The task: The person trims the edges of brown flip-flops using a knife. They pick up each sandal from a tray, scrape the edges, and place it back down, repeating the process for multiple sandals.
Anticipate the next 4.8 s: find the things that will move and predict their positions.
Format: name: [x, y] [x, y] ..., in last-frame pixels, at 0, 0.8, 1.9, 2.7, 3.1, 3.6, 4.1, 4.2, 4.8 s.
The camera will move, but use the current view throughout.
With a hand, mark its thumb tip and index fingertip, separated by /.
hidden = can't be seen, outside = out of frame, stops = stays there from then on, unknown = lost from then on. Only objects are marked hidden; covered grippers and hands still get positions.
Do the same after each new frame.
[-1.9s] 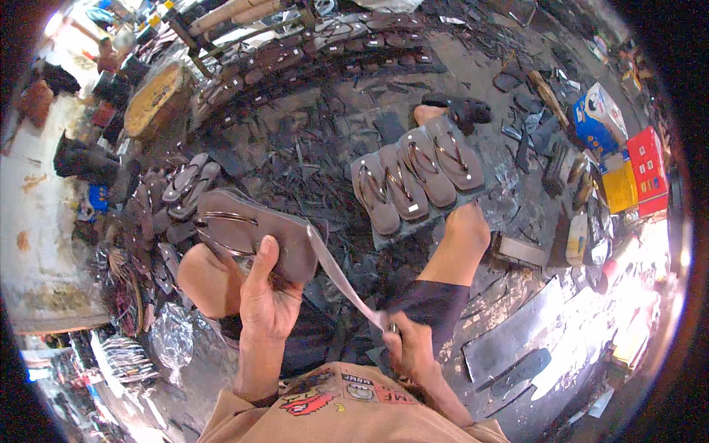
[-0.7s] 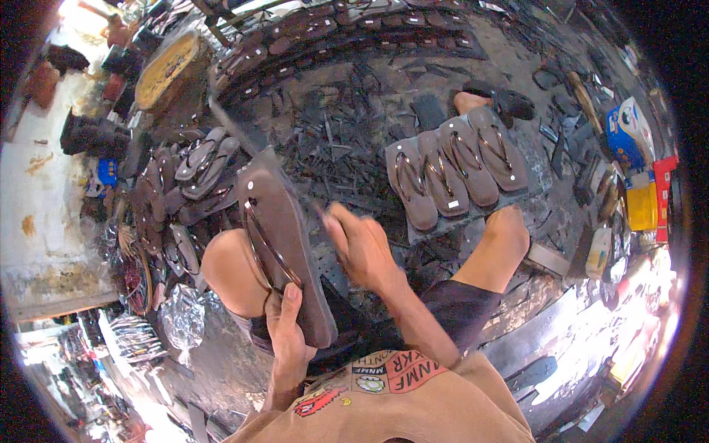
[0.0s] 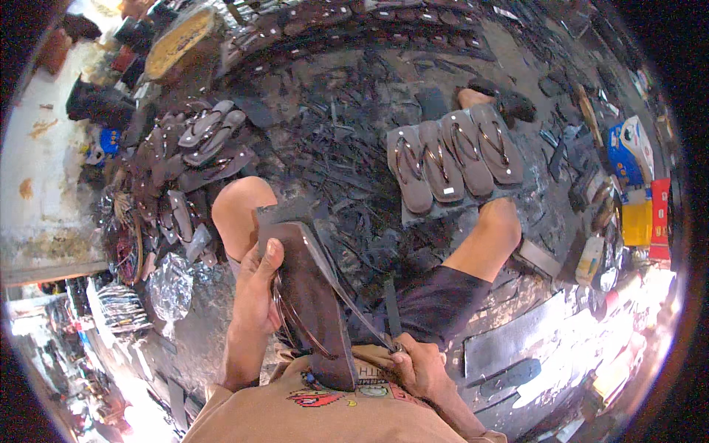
long knife: [352, 307] [344, 302] [369, 292] [306, 223] [609, 272] [500, 251] [389, 229] [385, 218] [354, 182]
brown flip-flop: [310, 299] [299, 320] [293, 222] [293, 229] [140, 140] hidden hidden hidden hidden
brown flip-flop: [409, 169] [409, 169] [409, 169] [409, 169] [409, 169] [396, 152] [328, 163] [328, 162] [319, 158]
brown flip-flop: [440, 162] [440, 162] [440, 162] [440, 162] [440, 162] [432, 148] [365, 155] [368, 157] [368, 161]
rubber sheet with flip-flops: [479, 152] [479, 152] [479, 152] [479, 152] [479, 152] [473, 142] [401, 132] [401, 132] [399, 137]
left hand: [272, 239]/[293, 236] [296, 300]/[299, 277] [309, 264]/[311, 241] [322, 293]/[311, 266] [244, 145]/[258, 144] [413, 172]/[387, 177] [339, 172]/[343, 190] [341, 175]/[344, 187] [341, 182]/[355, 189]
right hand: [390, 350]/[394, 341] [398, 344]/[401, 335] [401, 347]/[405, 338] [356, 264]/[364, 268] [585, 256]/[563, 248] [520, 271]/[513, 267] [400, 266]/[409, 274] [394, 249]/[405, 260] [375, 215]/[378, 200]

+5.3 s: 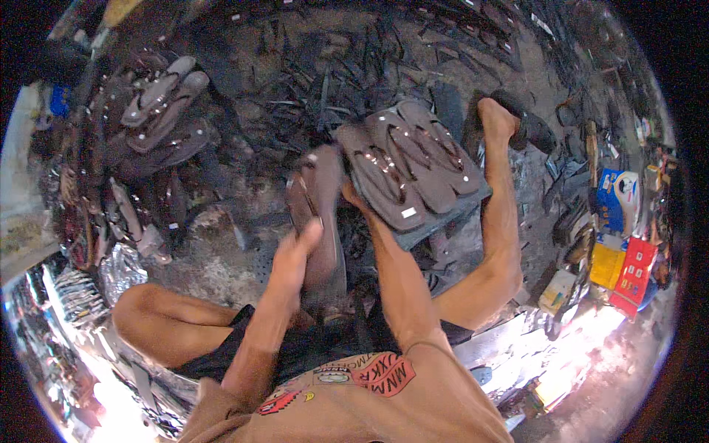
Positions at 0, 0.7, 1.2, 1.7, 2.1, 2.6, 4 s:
long knife: [356, 227] [413, 359] [340, 307] [296, 210] [333, 382] [296, 371] [338, 338]
brown flip-flop: [317, 219] outside [325, 385] [339, 424] outside [313, 421] [279, 328]
left hand: [317, 224]/[323, 228] [249, 339]/[271, 290] [292, 337]/[289, 300] [282, 319]/[248, 266] outside/[300, 417] outside/[324, 413] [285, 344]/[287, 311]
right hand: [332, 166]/[343, 166] [414, 365]/[400, 342] [370, 360]/[378, 350] [306, 234]/[311, 224] [400, 416]/[396, 395] [347, 390]/[349, 377] [371, 383]/[377, 372]

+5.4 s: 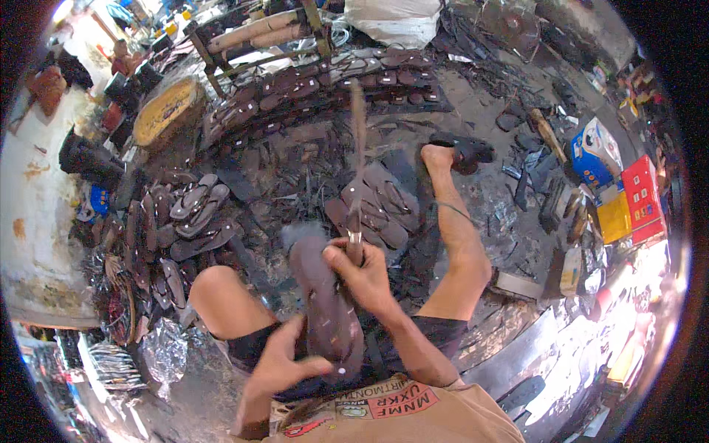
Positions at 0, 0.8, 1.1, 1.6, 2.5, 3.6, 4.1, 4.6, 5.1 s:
long knife: [357, 183] [278, 297] [302, 266] [352, 286] [423, 280] [516, 276] [542, 287] [508, 309] [386, 303]
brown flip-flop: [327, 305] [289, 347] [285, 341] [276, 258] [237, 274] hidden hidden hidden hidden
brown flip-flop: [346, 219] [346, 219] [346, 219] [346, 219] [346, 219] [351, 231] [350, 226] [331, 217] [316, 244]
rubber sheet with flip-flops: [383, 204] [383, 204] [383, 204] [383, 204] [383, 204] [383, 207] [383, 208] [370, 206] [362, 228]
left hand: [328, 342]/[310, 310] [291, 321]/[292, 303] [288, 311]/[287, 286] [278, 256]/[286, 243] [256, 290]/[231, 267] [364, 249]/[329, 247] [362, 233]/[329, 237] [339, 231]/[317, 232] [324, 247]/[325, 260]
right hand: [326, 253]/[327, 250] [346, 313]/[349, 298] [330, 280]/[334, 269] [376, 342]/[386, 338] [405, 284]/[413, 279] [511, 307]/[508, 309] [525, 318]/[537, 306] [491, 338]/[502, 328] [386, 317]/[394, 323]

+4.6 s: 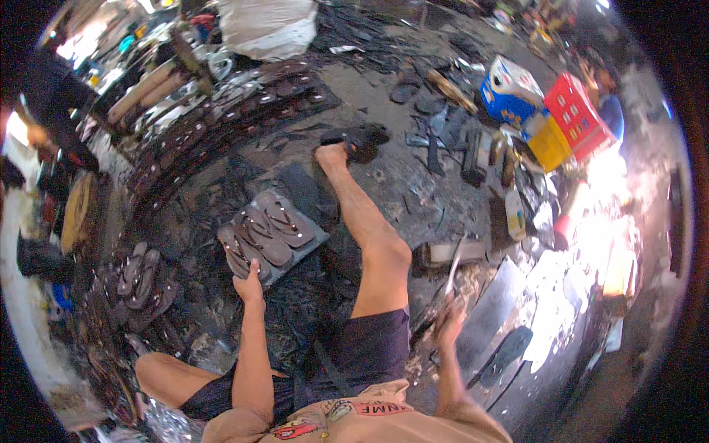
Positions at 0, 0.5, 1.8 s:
long knife: [453, 275] [307, 319] [236, 249]
brown flip-flop: [241, 253] [224, 284] [206, 308]
rubber sheet with flip-flops: [276, 228] [270, 253] [302, 261]
left hand: [256, 262]/[240, 269] [239, 285]/[247, 295] [214, 340]/[231, 340]
right hand: [447, 308]/[454, 294] [310, 332]/[323, 335] [241, 271]/[251, 271]

